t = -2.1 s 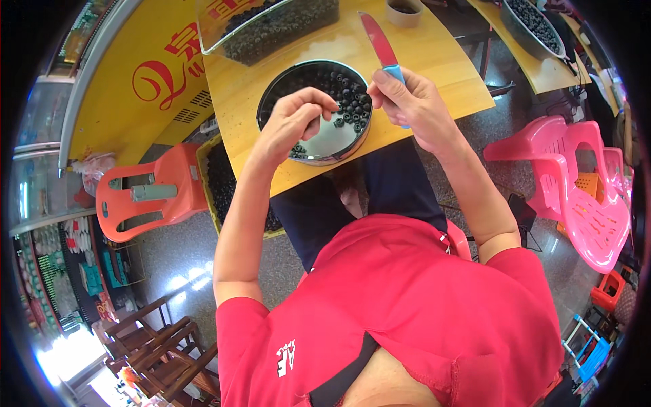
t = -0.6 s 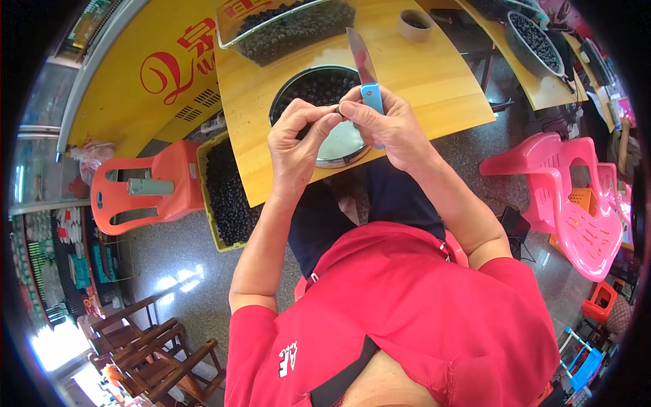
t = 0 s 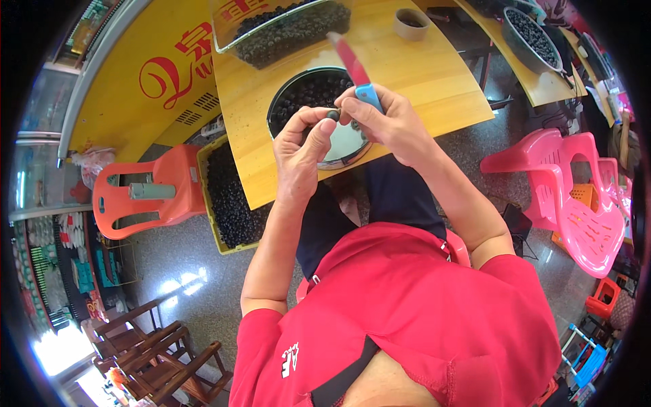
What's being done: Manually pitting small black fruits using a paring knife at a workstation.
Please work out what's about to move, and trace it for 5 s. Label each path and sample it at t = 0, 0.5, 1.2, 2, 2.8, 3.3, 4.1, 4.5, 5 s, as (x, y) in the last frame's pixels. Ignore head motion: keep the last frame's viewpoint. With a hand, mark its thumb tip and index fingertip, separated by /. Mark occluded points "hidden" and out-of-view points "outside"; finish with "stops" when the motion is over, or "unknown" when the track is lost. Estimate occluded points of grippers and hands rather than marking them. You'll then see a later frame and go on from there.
paring knife with blue handle: (361, 81) (343, 116) (335, 108) (422, 74) (425, 83) (427, 80) (356, 87) (356, 89) (337, 126)
small black fruit: (333, 115) (325, 110) (318, 134) hidden hidden hidden hidden hidden hidden
left hand: (329, 122)/(332, 114) (325, 120)/(323, 115) (324, 144)/(318, 132) (223, 233)/(231, 228) (321, 114)/(318, 104) (332, 122)/(330, 109) (333, 128)/(330, 115) (332, 131)/(331, 116) (324, 131)/(323, 121)
right hand: (350, 101)/(343, 107) (357, 122)/(354, 110) (325, 124)/(328, 137) (411, 82)/(410, 89) (413, 85)/(406, 92) (413, 83)/(406, 89) (345, 111)/(343, 116) (341, 113)/(339, 117) (350, 132)/(351, 120)

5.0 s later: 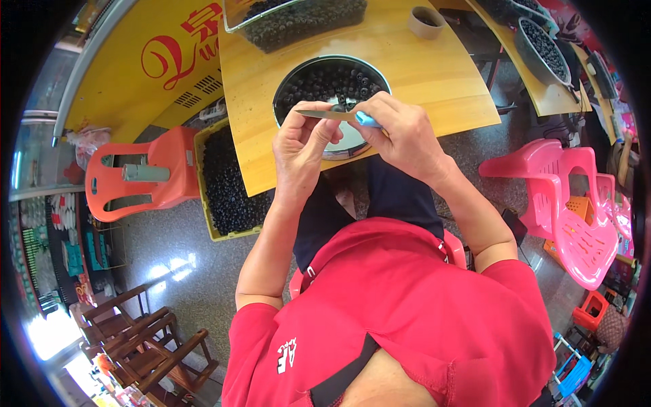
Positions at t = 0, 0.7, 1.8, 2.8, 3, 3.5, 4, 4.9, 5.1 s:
paring knife with blue handle: (348, 116) (352, 105) (361, 89) (349, 109) (366, 92) (393, 82) (370, 79) (376, 78) (377, 78)
small black fruit: (337, 109) (334, 114) (339, 118) (339, 118) (312, 104) hidden hidden hidden hidden
left hand: (334, 119)/(334, 109) (332, 125)/(331, 113) (336, 129)/(333, 115) (334, 125)/(332, 113) (315, 107)/(322, 102) (343, 113)/(331, 106) (358, 116)/(345, 104) (349, 113)/(345, 104) (342, 110)/(343, 102)
right hand: (360, 123)/(363, 111) (364, 115)/(363, 104) (346, 111)/(346, 118) (361, 117)/(356, 101) (370, 105)/(367, 87) (393, 94)/(388, 80) (358, 99)/(359, 95) (362, 96)/(353, 97) (363, 96)/(354, 98)

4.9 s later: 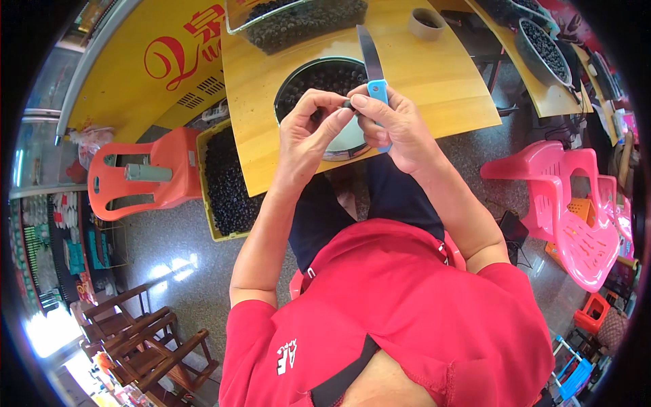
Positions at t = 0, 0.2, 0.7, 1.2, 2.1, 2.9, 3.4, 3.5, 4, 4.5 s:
paring knife with blue handle: (375, 79) (377, 79) (364, 92) (356, 103) (378, 85) (399, 85) (393, 88) (390, 83) (371, 85) (345, 98)
small black fruit: (348, 105) (345, 104) (345, 105) (342, 105) (307, 95) hidden hidden hidden hidden hidden
small black fruit: hidden hidden hidden hidden hidden hidden hidden (359, 99) (343, 113) (315, 136)
left hand: (349, 114)/(345, 105) (342, 111)/(343, 103) (345, 113)/(343, 105) (340, 113)/(341, 104) (295, 94)/(305, 92) (354, 105)/(348, 101) (359, 116)/(352, 106) (359, 108)/(352, 95) (343, 123)/(338, 106) (309, 143)/(305, 127)
right hand: (361, 97)/(353, 98) (363, 97)/(354, 99) (358, 111)/(360, 111) (357, 114)/(363, 107) (379, 94)/(388, 90) (395, 97)/(401, 94) (387, 102)/(387, 101) (377, 101)/(373, 101) (359, 105)/(353, 113) (325, 130)/(327, 128)

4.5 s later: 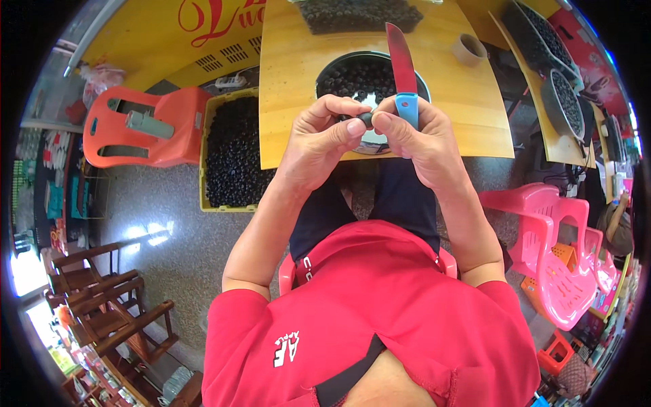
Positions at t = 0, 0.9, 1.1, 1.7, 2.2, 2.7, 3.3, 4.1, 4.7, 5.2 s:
paring knife with blue handle: (406, 93) (397, 91) (398, 96) (385, 115) (392, 102) (382, 115) (383, 112) (462, 94) (468, 103) (459, 103)
small black fruit: (366, 119) (362, 116) (364, 112) (378, 101) (383, 111) (371, 98) (371, 96) hidden hidden hidden
left hand: (358, 124)/(357, 108) (359, 124)/(358, 111) (359, 119)/(358, 108) (371, 111)/(372, 96) (378, 120)/(378, 106) (368, 109)/(367, 92) (366, 105)/(370, 95) (212, 130)/(224, 129) (321, 97)/(326, 86) (378, 112)/(383, 104)
right hand: (381, 116)/(377, 115) (380, 115)/(376, 116) (385, 117)/(383, 115) (396, 125)/(400, 112) (402, 114)/(404, 103) (388, 126)/(395, 112) (391, 118)/(395, 108) (455, 94)/(457, 94) (459, 102)/(456, 105) (451, 103)/(451, 106)

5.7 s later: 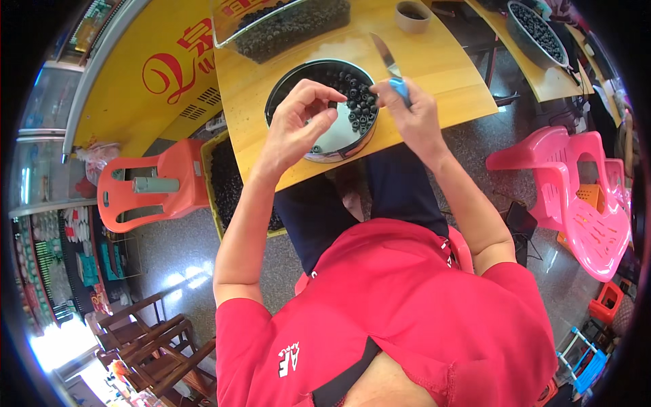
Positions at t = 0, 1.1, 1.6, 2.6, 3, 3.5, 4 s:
paring knife with blue handle: (396, 77) (359, 84) (356, 84) (342, 107) (366, 89) (374, 88) (363, 82)
small black fruit: hidden (332, 113) (332, 116) (322, 119) (276, 112) hidden hidden
left hand: (335, 114)/(339, 98) (336, 124)/(330, 114) (330, 124)/(331, 117) (317, 125)/(318, 116) (266, 96)/(280, 94) (320, 114)/(314, 107) (347, 118)/(334, 105)
right hand: (380, 89)/(376, 90) (343, 104)/(338, 106) (344, 104)/(338, 111) (352, 115)/(351, 104) (367, 98)/(373, 89) (373, 98)/(378, 91) (349, 102)/(345, 106)

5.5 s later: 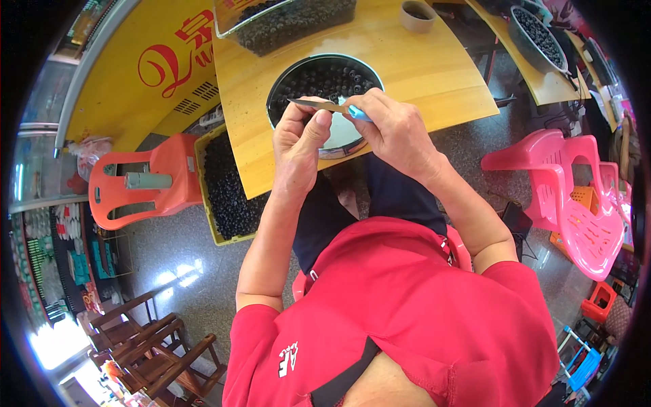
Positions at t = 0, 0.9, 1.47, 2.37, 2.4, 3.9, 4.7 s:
paring knife with blue handle: (344, 109) (365, 85) (401, 76) (375, 76) (375, 75) (361, 105) (382, 79)
small black fruit: (327, 108) (310, 106) hidden hidden hidden hidden hidden
small black fruit: hidden hidden hidden (346, 90) (346, 90) (347, 104) (350, 108)
left hand: (324, 111)/(325, 104) (305, 110)/(313, 104) (324, 105)/(317, 101) (342, 97)/(346, 84) (342, 98)/(345, 85) (345, 110)/(343, 98) (353, 118)/(346, 104)
right hand: (356, 116)/(355, 106) (351, 98)/(346, 112) (389, 86)/(381, 99) (365, 89)/(357, 105) (365, 89)/(358, 106) (370, 112)/(371, 100) (362, 99)/(357, 101)

